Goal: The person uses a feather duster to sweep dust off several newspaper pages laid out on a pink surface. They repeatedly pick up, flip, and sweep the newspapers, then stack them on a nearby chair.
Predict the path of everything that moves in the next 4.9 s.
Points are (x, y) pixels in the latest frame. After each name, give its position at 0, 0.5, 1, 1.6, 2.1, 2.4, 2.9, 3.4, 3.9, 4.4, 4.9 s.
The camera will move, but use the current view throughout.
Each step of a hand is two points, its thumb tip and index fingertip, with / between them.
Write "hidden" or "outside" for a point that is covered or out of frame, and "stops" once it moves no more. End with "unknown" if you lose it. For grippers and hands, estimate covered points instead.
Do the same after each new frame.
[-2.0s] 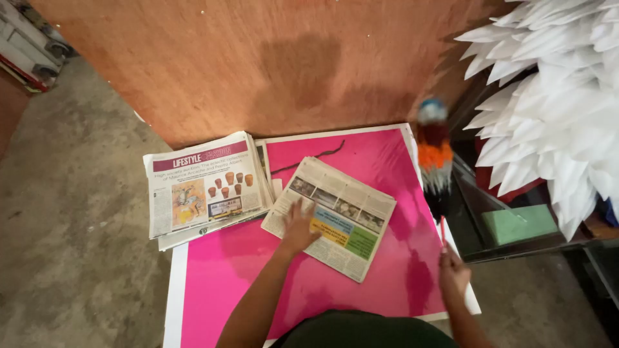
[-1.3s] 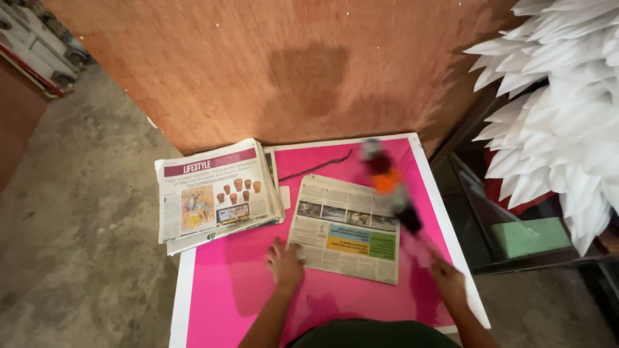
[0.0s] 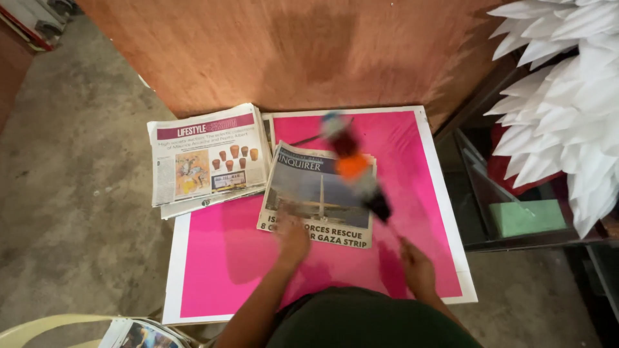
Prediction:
multicolored feather duster: (355, 169) (404, 172) (308, 202) (292, 187) (345, 191) (356, 191) (381, 178) (347, 204) (385, 160) (380, 169) (449, 112)
Inquirer newspaper with Gaza headline: (317, 195) (328, 202) (307, 237) (216, 258) stops
Lifestyle newspaper section: (208, 156) (208, 156) (208, 156) (208, 156) (195, 170) (198, 171) (292, 208) (359, 250) (360, 237) (358, 232) (347, 203)
left hand: (303, 230)/(297, 217) (284, 234)/(268, 223) (256, 273)/(256, 274) (172, 282)/(148, 274) (214, 211)/(216, 196) (217, 205)/(217, 198) (303, 246)/(307, 243) (325, 239)/(308, 216) (315, 243)/(300, 219) (306, 230)/(301, 222) (279, 205)/(275, 201)
right hand: (404, 250)/(404, 237) (436, 246)/(437, 233) (376, 263)/(377, 254) (344, 261)/(345, 253) (350, 275)/(353, 270) (357, 276)/(357, 271) (377, 269)/(374, 263) (401, 275)/(399, 264) (423, 234)/(424, 223) (419, 248)/(422, 241) (413, 219)/(409, 220)

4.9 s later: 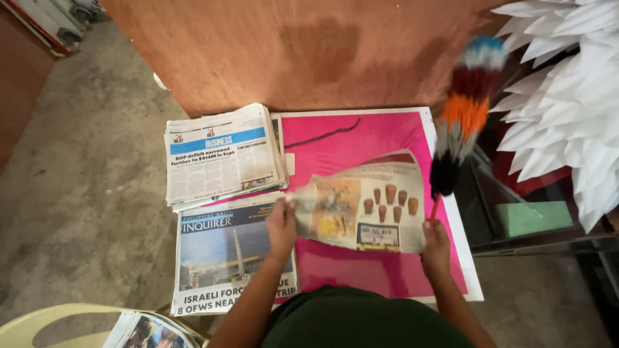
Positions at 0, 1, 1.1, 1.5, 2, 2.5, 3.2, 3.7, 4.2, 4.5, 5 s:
multicolored feather duster: (464, 118) (394, 137) (407, 135) (424, 117) (402, 139) (371, 163) (415, 196) (418, 170) (383, 151) (431, 120) (496, 147)
Lifestyle newspaper section: (360, 205) (350, 215) (350, 213) (352, 204) (350, 211) (354, 211) (361, 201) (356, 204) (359, 201) (333, 156) (366, 180)
left hand: (292, 204)/(289, 201) (309, 200)/(298, 184) (308, 198)/(296, 184) (305, 202)/(300, 197) (308, 211)/(284, 199) (311, 211)/(303, 202) (313, 193)/(305, 198) (311, 197)/(303, 203) (321, 194)/(317, 190) (326, 135)/(323, 121) (366, 247)/(374, 236)
right hand: (426, 224)/(421, 224) (405, 219)/(408, 218) (405, 219)/(409, 220) (409, 206)/(414, 204) (405, 217)/(412, 215) (432, 227)/(425, 217) (484, 274)/(481, 264) (471, 247)/(470, 237) (438, 230)/(435, 216) (442, 229)/(440, 229) (466, 254)/(468, 244)

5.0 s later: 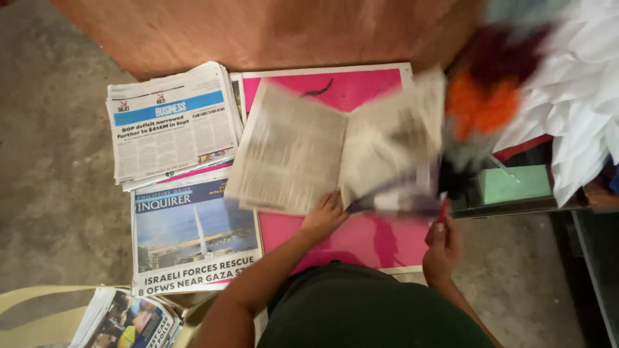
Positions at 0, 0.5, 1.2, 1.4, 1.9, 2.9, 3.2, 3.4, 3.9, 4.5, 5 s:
multicolored feather duster: (481, 108) (359, 161) (462, 140) (448, 129) (432, 132) (348, 152) (324, 171) (380, 133) (311, 185) (372, 153) (351, 152)
Lifestyle newspaper section: (339, 150) (331, 168) (311, 159) (300, 155) (343, 177) (324, 175) (326, 174) (324, 175) (349, 182) (340, 184) (304, 208)
left hand: (341, 221)/(349, 209) (334, 226)/(346, 216) (302, 209)/(301, 202) (278, 208)/(277, 206) (326, 246)/(328, 239) (290, 227)/(274, 214) (304, 227)/(283, 217) (308, 228)/(291, 212) (285, 204)/(283, 207) (290, 207)/(290, 210) (277, 223)/(262, 208)
right hand: (441, 226)/(444, 216) (424, 234)/(416, 213) (458, 231)/(461, 224) (451, 222)/(454, 215) (441, 224)/(441, 218) (404, 235)/(405, 231) (391, 235)/(391, 227) (416, 223)/(418, 211) (394, 243)/(387, 228) (413, 230)/(413, 220) (391, 241)/(393, 229)

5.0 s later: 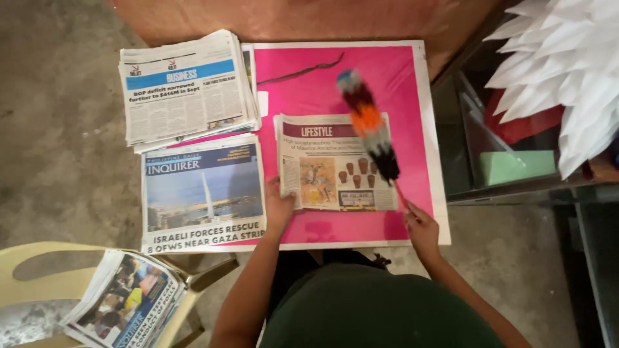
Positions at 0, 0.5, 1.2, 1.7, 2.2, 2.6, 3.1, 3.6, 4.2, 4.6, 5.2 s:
multicolored feather duster: (368, 125) (322, 126) (277, 132) (326, 139) (247, 199) (313, 145) (388, 167) (376, 132) (405, 104) (424, 96) (375, 55)
Lifestyle newspaper section: (335, 162) (275, 177) (241, 182) (227, 210) (220, 213) stops
Business newspaper section: (182, 91) (182, 91) (182, 91) (182, 91) (182, 91) (210, 104) (217, 111) (303, 186) (340, 186) (361, 186) (335, 167)
left hand: (293, 193)/(278, 178) (242, 206)/(230, 187) (218, 213)/(208, 197) (195, 237)/(181, 226) (176, 235)/(155, 229) (214, 160)/(210, 138) (222, 149)/(226, 144) (306, 236)/(312, 233) (341, 222)/(341, 206) (298, 181)/(294, 159) (355, 171)/(360, 169)
right hand: (406, 213)/(408, 202) (349, 232)/(351, 221) (332, 241)/(331, 228) (375, 213)/(375, 201) (343, 223)/(336, 211) (352, 237)/(354, 227) (372, 262)/(375, 254) (371, 231)/(366, 220) (396, 200)/(406, 194) (416, 196)/(426, 193) (400, 196)/(405, 162)

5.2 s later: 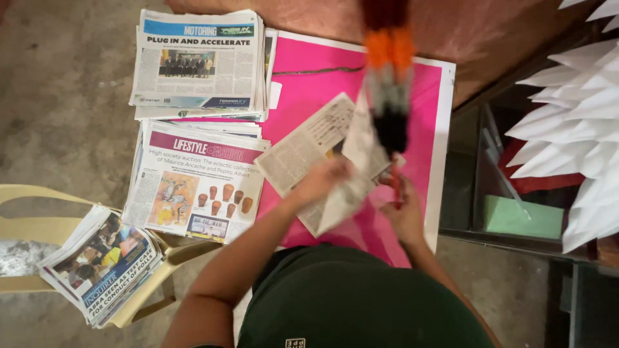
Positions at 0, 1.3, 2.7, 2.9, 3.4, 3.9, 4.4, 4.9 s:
multicolored feather duster: (389, 58) (351, 156) (442, 119) (400, 137) (440, 120) (475, 134) (496, 111) (282, 158)
Business newspaper section: (326, 162) (386, 180) (311, 118) (327, 147) (345, 146) (344, 128) (348, 105) (352, 114)
left hand: (344, 171)/(350, 169) (300, 168)/(294, 160) (335, 215)/(352, 216) (334, 230)/(345, 225) (332, 212)/(333, 208) (240, 142)/(240, 141) (241, 184)/(237, 178) (256, 188)/(255, 187)
right hand: (383, 205)/(395, 173) (401, 248)/(396, 228) (400, 223)/(392, 221) (382, 225)/(382, 224) (386, 213)/(390, 221) (418, 215)/(426, 224) (445, 205)/(451, 210) (355, 222)/(352, 210)

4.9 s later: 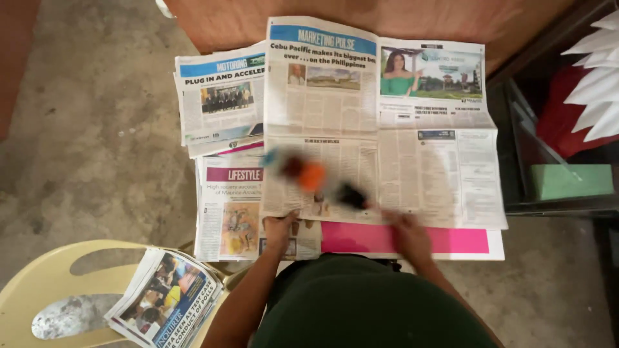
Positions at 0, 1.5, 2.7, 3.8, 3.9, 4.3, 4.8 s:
multicolored feather duster: (313, 179) (324, 184) hidden (434, 116) (425, 120) (395, 103) (259, 222)
Business newspaper section: (379, 126) (366, 132) (381, 136) (323, 117) (306, 98) (283, 184) (257, 205)
left hand: (296, 213)/(294, 211) (257, 205)/(257, 199) (302, 152)/(301, 142) (277, 93)/(280, 60) (239, 106)/(263, 87) (188, 217)/(193, 212) (204, 251)/(198, 243)
right hand: (397, 229)/(392, 218) (423, 229)/(413, 216) (418, 226)/(414, 227) (442, 205)/(432, 206) (440, 205)/(431, 207) (418, 203)/(409, 202) (357, 224)/(348, 214)

